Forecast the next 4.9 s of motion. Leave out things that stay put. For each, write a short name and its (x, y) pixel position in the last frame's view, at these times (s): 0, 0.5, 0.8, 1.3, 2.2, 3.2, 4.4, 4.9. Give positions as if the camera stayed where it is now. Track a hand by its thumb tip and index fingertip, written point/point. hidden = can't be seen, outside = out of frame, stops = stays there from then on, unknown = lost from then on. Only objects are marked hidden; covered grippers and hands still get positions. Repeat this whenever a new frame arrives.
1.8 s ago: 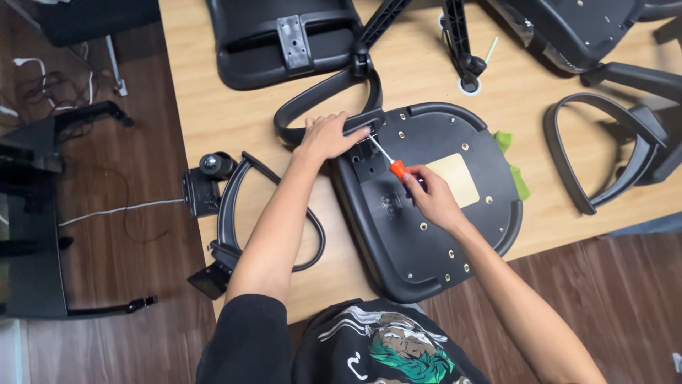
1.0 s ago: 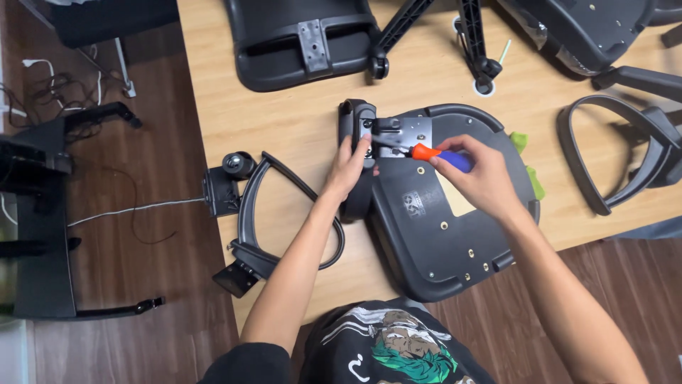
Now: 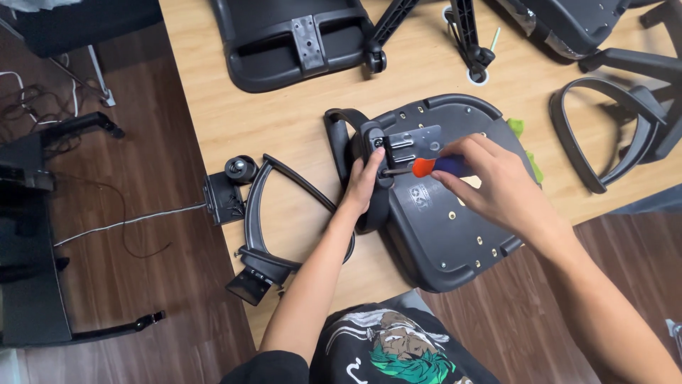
orange and blue screwdriver: (426, 167) (425, 177) (434, 184) (424, 186) (392, 191) hidden (372, 179) (373, 172)
left hand: (380, 149)/(391, 154) (366, 153)/(380, 162) (369, 156)/(383, 166) (359, 155)/(375, 165) (365, 152)/(378, 163) (375, 149)/(383, 160) (371, 149)/(381, 161) (369, 148)/(378, 161)
right hand: (437, 179)/(444, 156) (435, 184)/(448, 163) (445, 189)/(456, 169) (433, 190)/(449, 175) (394, 185)/(422, 189) (372, 189)/(380, 179) (390, 202)/(362, 163) (380, 176)/(386, 158)

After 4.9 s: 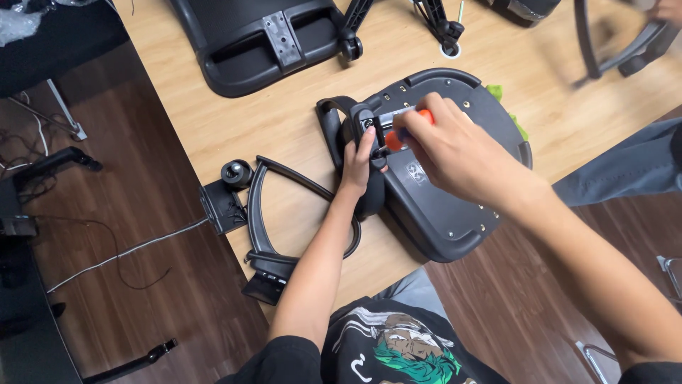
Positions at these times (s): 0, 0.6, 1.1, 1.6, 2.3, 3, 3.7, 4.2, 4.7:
right hand: (405, 143)/(409, 123) (400, 147)/(421, 129) (402, 135)/(425, 125) (389, 146)/(400, 112) (393, 141)/(412, 84) (395, 142)/(419, 74) (403, 136)/(418, 107) (404, 138)/(422, 102) (400, 158)/(410, 121)

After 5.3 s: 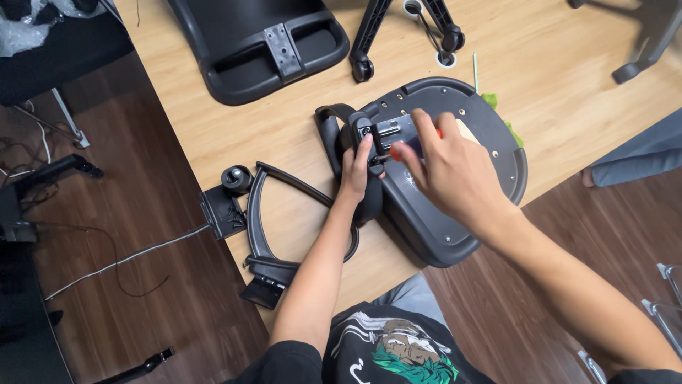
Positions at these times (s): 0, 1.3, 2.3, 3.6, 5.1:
orange and blue screwdriver: (400, 150) (406, 152) (411, 152) (403, 127) (387, 122)
right hand: (396, 153)/(414, 116) (421, 144)/(427, 129) (417, 144)/(436, 120) (414, 124)/(434, 106) (386, 91)/(416, 93)

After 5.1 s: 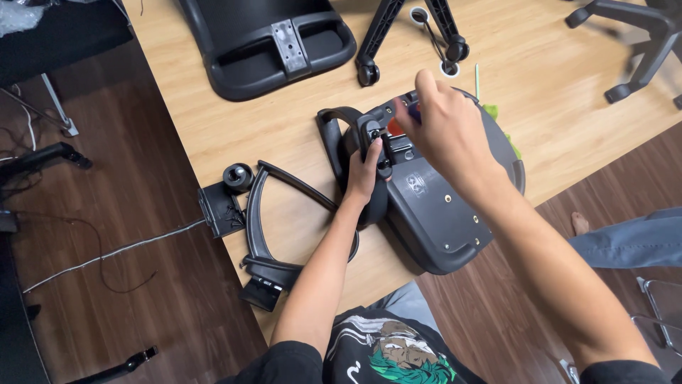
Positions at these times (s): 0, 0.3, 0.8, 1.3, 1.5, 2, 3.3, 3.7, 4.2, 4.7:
right hand: (399, 94)/(428, 98) (401, 109)/(433, 97) (381, 129)/(386, 97) (402, 115)/(401, 98) (404, 128)/(390, 90) (425, 127)/(392, 94) (402, 130)/(399, 106) (402, 110)/(414, 88) (404, 107)/(428, 100) (407, 108)/(433, 91)

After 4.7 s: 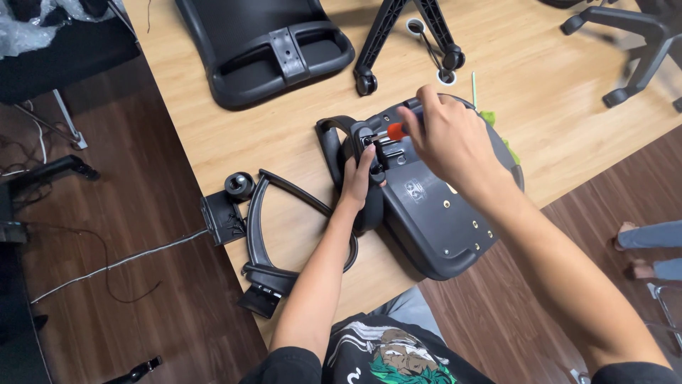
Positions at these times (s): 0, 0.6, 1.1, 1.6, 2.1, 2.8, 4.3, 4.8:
right hand: (400, 115)/(424, 97) (396, 108)/(417, 93) (382, 122)/(395, 88) (382, 146)/(379, 117) (413, 150)/(389, 121) (396, 131)/(399, 107) (401, 119)/(403, 79) (420, 122)/(415, 87)

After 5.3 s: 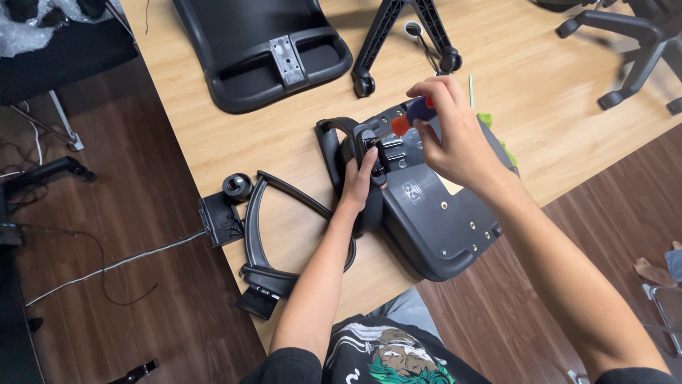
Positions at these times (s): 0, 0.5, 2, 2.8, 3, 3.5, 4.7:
orange and blue screwdriver: (403, 124) (399, 127) (397, 124) (421, 131) hidden hidden (412, 184)
right hand: (419, 126)/(412, 95) (403, 123)/(412, 94) (416, 127)/(406, 103) (415, 130)/(412, 114) (386, 154)/(385, 136) (373, 151)/(379, 140) (405, 191)/(407, 186)

